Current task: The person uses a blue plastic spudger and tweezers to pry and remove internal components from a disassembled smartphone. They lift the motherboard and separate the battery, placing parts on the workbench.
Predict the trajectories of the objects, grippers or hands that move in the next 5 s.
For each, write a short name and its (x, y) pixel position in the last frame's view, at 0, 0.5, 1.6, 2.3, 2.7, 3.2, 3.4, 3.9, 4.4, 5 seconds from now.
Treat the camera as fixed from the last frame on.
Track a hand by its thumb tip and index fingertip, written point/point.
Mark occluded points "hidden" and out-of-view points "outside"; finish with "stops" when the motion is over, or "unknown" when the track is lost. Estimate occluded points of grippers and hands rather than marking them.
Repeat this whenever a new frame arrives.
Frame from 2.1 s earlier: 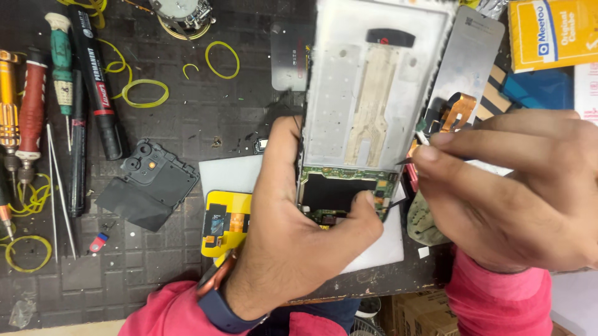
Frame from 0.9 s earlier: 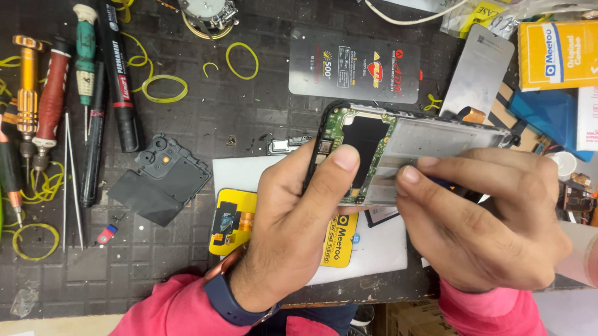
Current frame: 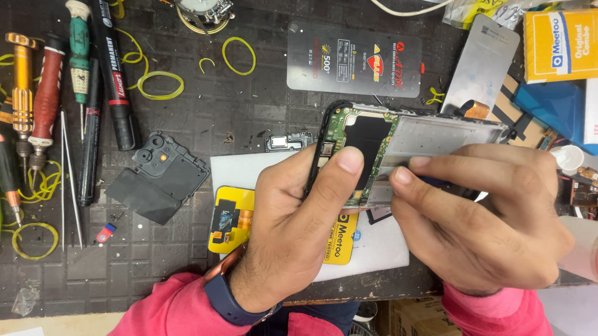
disassembled smartphone frame with motherboard: (411, 154) (410, 158) (412, 155) (300, 198) (318, 196) (333, 210) (340, 226) (368, 249) (354, 244) (349, 238)
blue plastic blade tool: (453, 189) (534, 166) (544, 166) (508, 88) (468, 148) stops
steel tweezers: hidden hidden hidden hidden (537, 230) (520, 236) (522, 249) (544, 316) (454, 319) (348, 313)
left hand: (348, 158)/(381, 165) (351, 162)/(381, 169) (349, 160)/(374, 165) (250, 139)/(293, 132) (262, 149)/(328, 112) (243, 144)/(369, 116) (268, 155)/(385, 143) (334, 179)/(413, 168) (284, 199)/(399, 175) (272, 257)/(353, 199)
right hand: (401, 180)/(408, 177) (400, 199)/(401, 194) (405, 193)/(414, 194) (536, 110)/(549, 98) (530, 254)/(544, 242) (513, 267)/(530, 250) (507, 276)/(522, 269) (502, 307)/(510, 299) (384, 316)/(420, 295) (342, 329)/(367, 313)

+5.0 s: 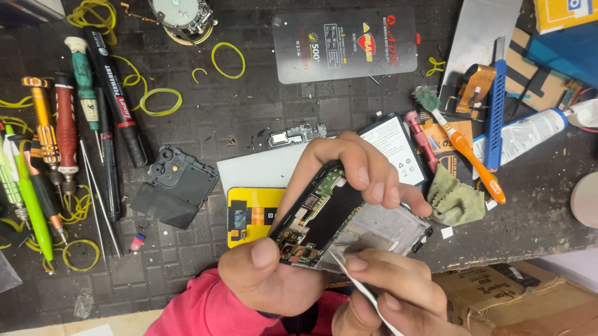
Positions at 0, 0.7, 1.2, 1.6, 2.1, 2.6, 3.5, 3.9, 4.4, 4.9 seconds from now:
disassembled smartphone frame with motherboard: (350, 222) (346, 221) (336, 215) (334, 222) (337, 223) (335, 224) (340, 213) stops
steel tweezers: (369, 294) (368, 295) (347, 293) (349, 292) (354, 297) (399, 299) (441, 274) (439, 271) (436, 270) (441, 244)
left hand: (269, 248)/(358, 183) (274, 259)/(345, 185) (272, 269)/(313, 187) (280, 282)/(316, 184) (284, 278)/(316, 179) (271, 250)/(347, 185) (274, 207)/(371, 169) (270, 209)/(371, 166) (268, 208)/(370, 166) (276, 212)/(368, 170)
right hand: (365, 309)/(389, 293) (357, 285)/(394, 297) (322, 275)/(354, 281) (322, 274)/(355, 287) (326, 279)/(361, 290) (363, 276)/(391, 267) (374, 246)/(391, 232) (375, 243)/(393, 230) (372, 244)/(392, 230) (372, 230)/(377, 221)

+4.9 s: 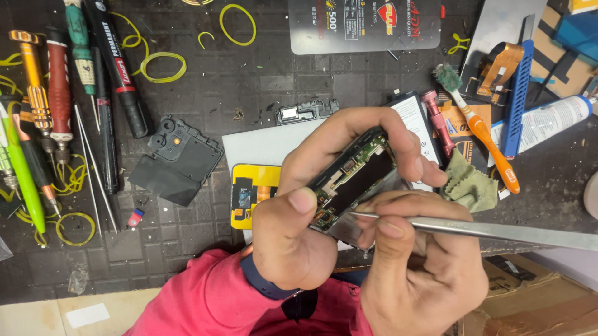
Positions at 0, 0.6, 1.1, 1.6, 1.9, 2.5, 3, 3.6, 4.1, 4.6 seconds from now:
disassembled smartphone frame with motherboard: (360, 191) (369, 197) (365, 199) (360, 198) (357, 198) (352, 207) (355, 207) (350, 207) (348, 211) (350, 207)
steel tweezers: (467, 229) (504, 271) (487, 242) (479, 250) (480, 214) (454, 106) (482, 169) (471, 187) (410, 107) (482, 132)
left hand: (299, 183)/(392, 146) (314, 156)/(405, 116) (317, 165)/(407, 130) (316, 166)/(402, 132) (318, 162)/(400, 132) (319, 167)/(405, 135) (309, 159)/(398, 137) (309, 150)/(391, 128) (301, 153)/(386, 131) (302, 151)/(383, 141)
right hand: (391, 211)/(395, 203) (414, 236)/(414, 214) (406, 220)/(414, 203) (398, 218)/(409, 205) (389, 197)/(392, 195) (377, 191)/(373, 182) (384, 194)/(386, 184) (368, 190)/(376, 183) (359, 191)/(358, 183) (368, 188)/(372, 179)

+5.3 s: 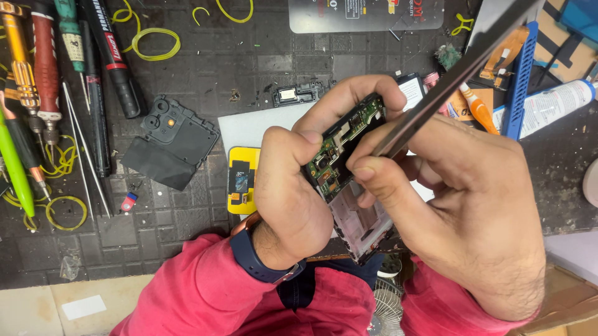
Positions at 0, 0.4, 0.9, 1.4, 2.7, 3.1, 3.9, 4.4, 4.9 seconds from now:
disassembled smartphone frame with motherboard: (348, 182) (349, 176) (324, 217) (377, 174) (379, 218) (380, 223) (391, 242) (346, 226) (376, 205)
steel tweezers: (448, 84) (477, 136) (512, 198) (414, 248) (430, 171) (390, 193) (468, 211) (474, 237) (568, 244)
left hand: (305, 129)/(388, 113) (298, 135)/(382, 106) (248, 277)/(370, 167) outside/(403, 287) outside/(378, 270) outside/(381, 275) (281, 309)/(328, 139) (267, 144)/(326, 121) (319, 113)/(398, 97)
right hand: (364, 165)/(364, 161) (398, 168)/(390, 167) (423, 229)/(412, 227) (372, 264)/(388, 246) (388, 236)/(387, 224) (369, 244)/(372, 222) (467, 240)/(418, 212) (434, 238)/(441, 216) (439, 212)/(467, 193)

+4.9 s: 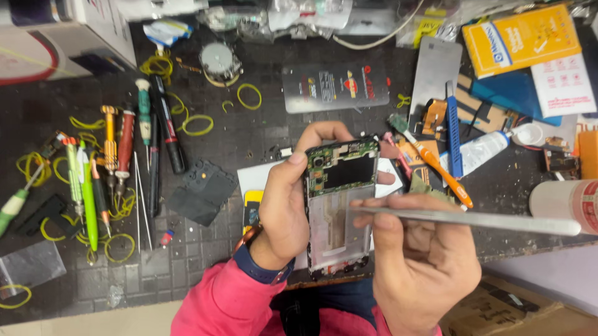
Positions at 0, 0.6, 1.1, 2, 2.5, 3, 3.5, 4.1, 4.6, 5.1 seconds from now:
disassembled smartphone frame with motherboard: (341, 207) (340, 206) (339, 209) (343, 214) (342, 203) (335, 197) (345, 209) (349, 201) (350, 196) (344, 200)
steel tweezers: (462, 218) (446, 209) (438, 227) (399, 132) (457, 188) (340, 243) (481, 263) (507, 201) (480, 199) (480, 199)
orange and white toothbrush: (432, 161) (432, 161) (432, 161) (432, 161) (432, 161) (432, 161) (432, 161) (432, 161) (432, 161) (418, 148)
left hand: (297, 150)/(346, 139) (306, 154)/(349, 149) (308, 158)/(348, 154) (321, 165)/(358, 161) (306, 162)/(341, 149) (306, 163)/(340, 153) (302, 159)/(348, 152) (304, 153)/(348, 161) (314, 148)/(354, 139) (296, 165)/(364, 137)
right hand: (385, 210)/(401, 196) (373, 196)/(393, 188) (364, 196)/(390, 189) (362, 183)/(357, 175) (397, 196)/(399, 192) (339, 197)/(346, 187) (444, 217)/(447, 217) (490, 202)/(480, 202) (486, 196)/(513, 181) (423, 164)/(434, 158)

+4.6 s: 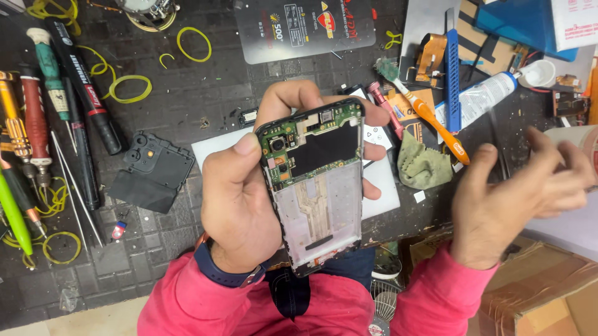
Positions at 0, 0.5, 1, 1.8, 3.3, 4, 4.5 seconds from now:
disassembled smartphone frame with motherboard: (316, 185) (309, 190) (312, 195) (319, 205) (317, 205) (311, 202) (308, 197)
orange and white toothbrush: (423, 111) (408, 109) (450, 148) (392, 184) (400, 197) (400, 193) (417, 200)
green cleaning cloth: (424, 164) (409, 163) (412, 156) stops
left hand: (259, 125)/(320, 107) (238, 150)/(334, 103) (260, 128)/(345, 110) (294, 131)/(358, 139) (289, 136)/(357, 141) (263, 134)/(354, 133) (254, 141)/(352, 149)
right hand: (482, 161)/(513, 142) (411, 129)/(424, 121) (446, 154)/(463, 148) (381, 192)/(351, 175) (385, 204)/(365, 180) (405, 201)/(404, 184) (412, 208)/(421, 187)

